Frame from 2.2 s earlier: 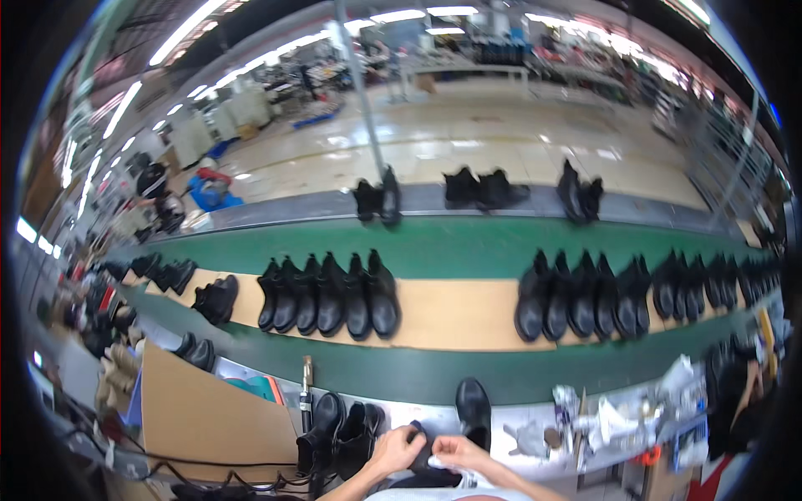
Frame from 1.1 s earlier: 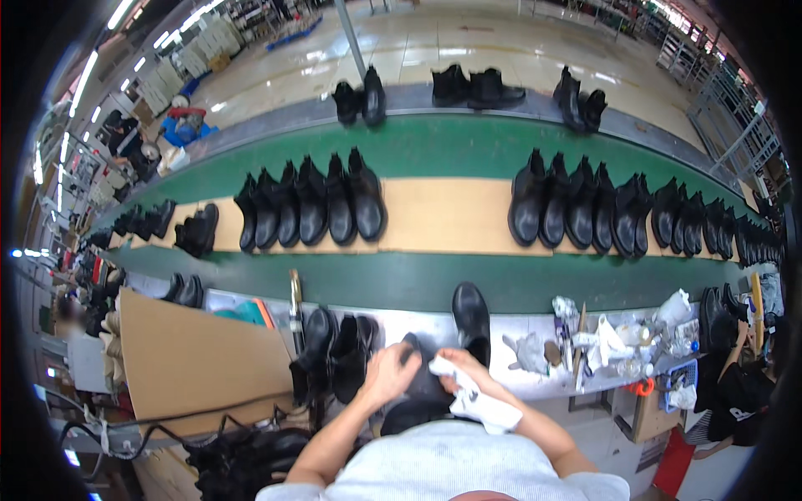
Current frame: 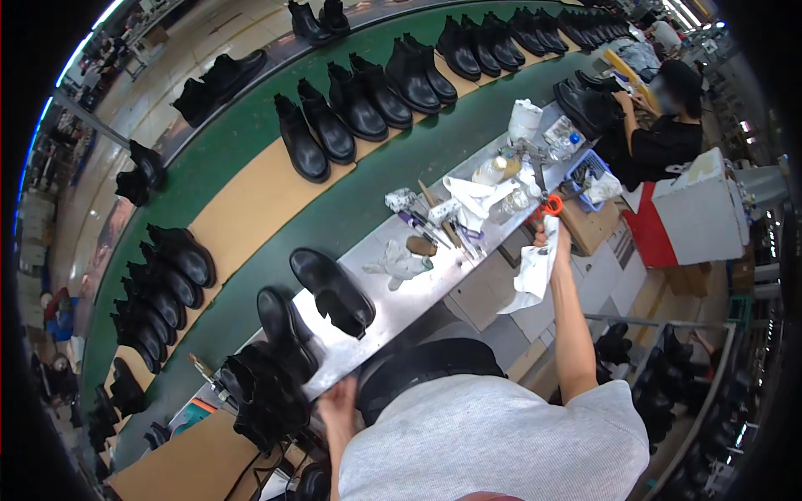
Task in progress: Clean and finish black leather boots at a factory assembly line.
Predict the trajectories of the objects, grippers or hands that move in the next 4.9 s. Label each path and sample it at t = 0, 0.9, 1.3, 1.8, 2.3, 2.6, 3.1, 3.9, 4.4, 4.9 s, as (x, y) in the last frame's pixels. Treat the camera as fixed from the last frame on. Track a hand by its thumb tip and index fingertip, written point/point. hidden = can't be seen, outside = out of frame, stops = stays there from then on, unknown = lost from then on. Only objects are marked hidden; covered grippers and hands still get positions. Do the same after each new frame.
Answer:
black leather ankle boot: (333, 292) (341, 270) (390, 327) (369, 329) (369, 328) (368, 330) (366, 328) (366, 329) (367, 330) (368, 315)
stained white cloth: (534, 269) (532, 224) (459, 330) (432, 345) (431, 348) (431, 346) (430, 351) (429, 350) (429, 351) (460, 289)
left hand: (331, 386)/(334, 376) (360, 302)/(290, 277) (394, 362)/(377, 319) (397, 367)/(377, 331) stops
right hand: (553, 220)/(542, 213) (546, 194)/(545, 185) (442, 311)/(430, 305) (406, 344)/(406, 338) (407, 349)/(407, 344) (400, 341)/(404, 334) (391, 342)/(397, 339) (392, 342)/(398, 339) (392, 340)/(400, 340) (440, 235)/(437, 243)

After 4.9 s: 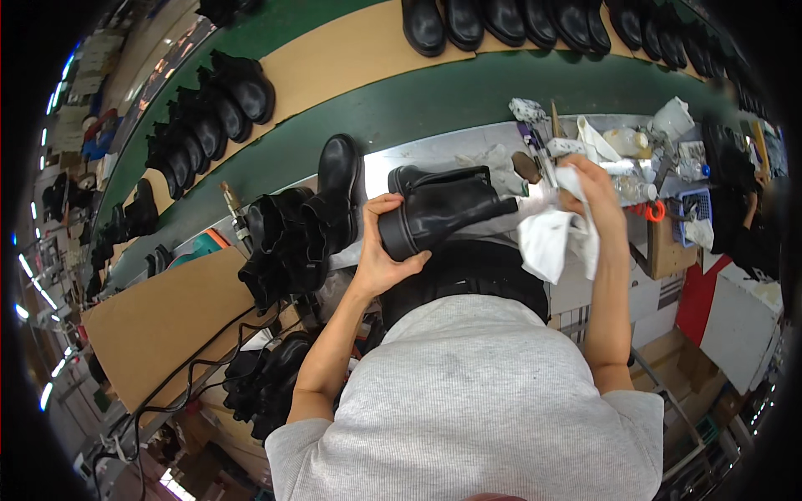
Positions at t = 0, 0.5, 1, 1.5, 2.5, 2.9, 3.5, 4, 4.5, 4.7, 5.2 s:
black leather ankle boot: (441, 209) (403, 165) (415, 158) (425, 159) (427, 192) (440, 193) (427, 221) (415, 225) (404, 215) (412, 220) (406, 173)
stained white cloth: (555, 235) (496, 179) stops
white wiping cloth: (594, 144) (594, 144) (589, 151) (611, 249) (599, 180) (608, 185) (596, 194) (489, 246) (493, 259) (496, 245) (547, 195)
small bottle of yellowish liquid: (627, 143) (627, 143) (627, 143) (627, 143) (621, 132) (652, 148) (628, 152) stops
left hand: (425, 258)/(400, 207) (364, 203)/(344, 178) (357, 192)/(342, 168) (359, 191)/(345, 162) (349, 191)/(362, 178) (378, 177)/(390, 168) (394, 195)/(399, 179) (403, 210)/(410, 195) (404, 211)/(412, 195) (405, 213)/(413, 197) (396, 227)/(400, 211)
right hand: (565, 168)/(556, 174) (527, 160)/(526, 143) (599, 137)/(595, 127) (637, 217)/(637, 205) (619, 155)/(627, 138) (616, 171)/(632, 161) (589, 165)/(573, 145) (444, 220)/(433, 221) (446, 238)/(432, 220) (443, 227)/(430, 219) (522, 151)/(511, 141)

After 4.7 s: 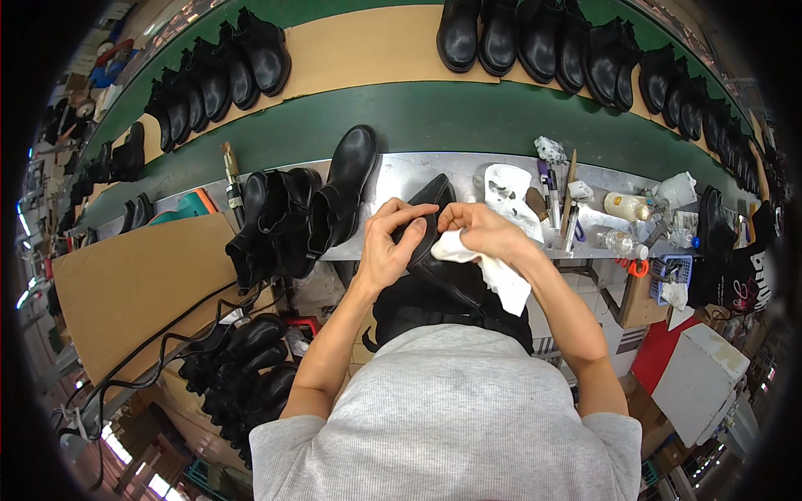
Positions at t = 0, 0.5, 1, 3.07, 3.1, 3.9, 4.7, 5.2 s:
black leather ankle boot: (345, 184) (345, 184) (348, 185) (356, 140) (350, 139) (372, 190) (573, 61) (598, 114)
black leather ankle boot: (435, 238) (422, 181) (427, 199) stops
white wiping cloth: (491, 269) (544, 232) (540, 217) (499, 211) (514, 205) (567, 204) stops
spray gun with white cup: (672, 202) (672, 202) (672, 202) (672, 202) (672, 202) (672, 202) (704, 214) (687, 181)
left hand: (421, 225)/(431, 210) (396, 231)/(402, 215) (372, 228)/(334, 224) (405, 188)/(322, 139) (398, 185)/(319, 136) (332, 165)/(363, 139) (572, 74)/(561, 24) (583, 118)/(595, 83)
right hand: (452, 245)/(441, 234) (540, 188)/(531, 175) (525, 214)/(515, 191) (496, 173)/(487, 146) (517, 176)/(511, 150) (658, 260)/(669, 264) (678, 254)/(680, 241) (676, 240)/(676, 220)

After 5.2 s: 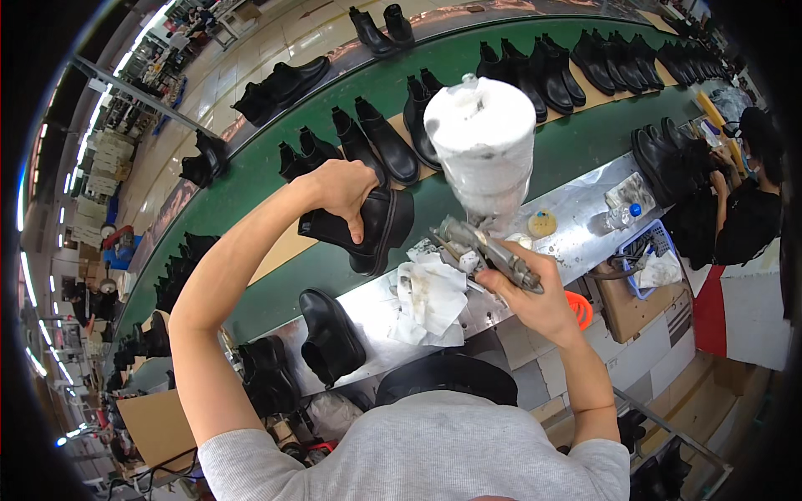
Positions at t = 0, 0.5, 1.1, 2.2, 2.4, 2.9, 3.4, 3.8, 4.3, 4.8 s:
black leather ankle boot: (366, 225) (383, 225) (245, 319) (292, 345) (255, 352) (236, 275) (227, 243) stops
black leather ankle boot: (331, 336) (331, 336) (331, 336) (322, 357) (283, 319) (261, 284) (241, 244) stops
spray gun with white cup: (486, 200) (466, 209) (602, 168) (586, 187) stops
pair of black ankle boots: (174, 308) (174, 308) (174, 308) (174, 308) (174, 308) (174, 308) (174, 308) (182, 305) (156, 307) (179, 206)
left hand: (354, 241)/(356, 200) (354, 243)/(359, 212) (259, 336)/(262, 316) (275, 374)/(285, 364) (279, 366)/(289, 356) (242, 301)/(241, 297) (194, 235)/(197, 233) (182, 315)/(172, 297) (149, 305)/(142, 302) (168, 195)/(180, 203)
right hand: (478, 282)/(482, 255) (469, 290)/(471, 258) (588, 201)/(591, 203) (537, 247)/(544, 230) (433, 295)/(434, 278) (380, 313)/(375, 298) (389, 351)/(378, 312) (290, 268)/(286, 254) (316, 212)/(309, 192) (340, 199)/(341, 178)

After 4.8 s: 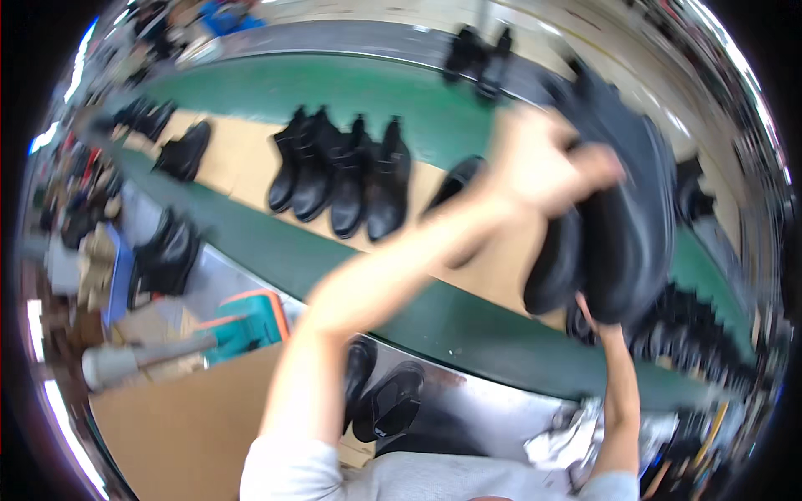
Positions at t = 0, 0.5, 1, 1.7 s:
pair of black ankle boots: (604, 207) (548, 266) stops
pair of black ankle boots: (302, 167) (302, 167) (287, 157) (545, 395)
left hand: (615, 167)/(576, 170) (432, 146)/(441, 126) (286, 146)/(282, 128) (496, 437)/(494, 438)
right hand: (580, 297)/(592, 277) (547, 423)/(552, 409) (539, 416)/(545, 400) (542, 426)/(557, 393)

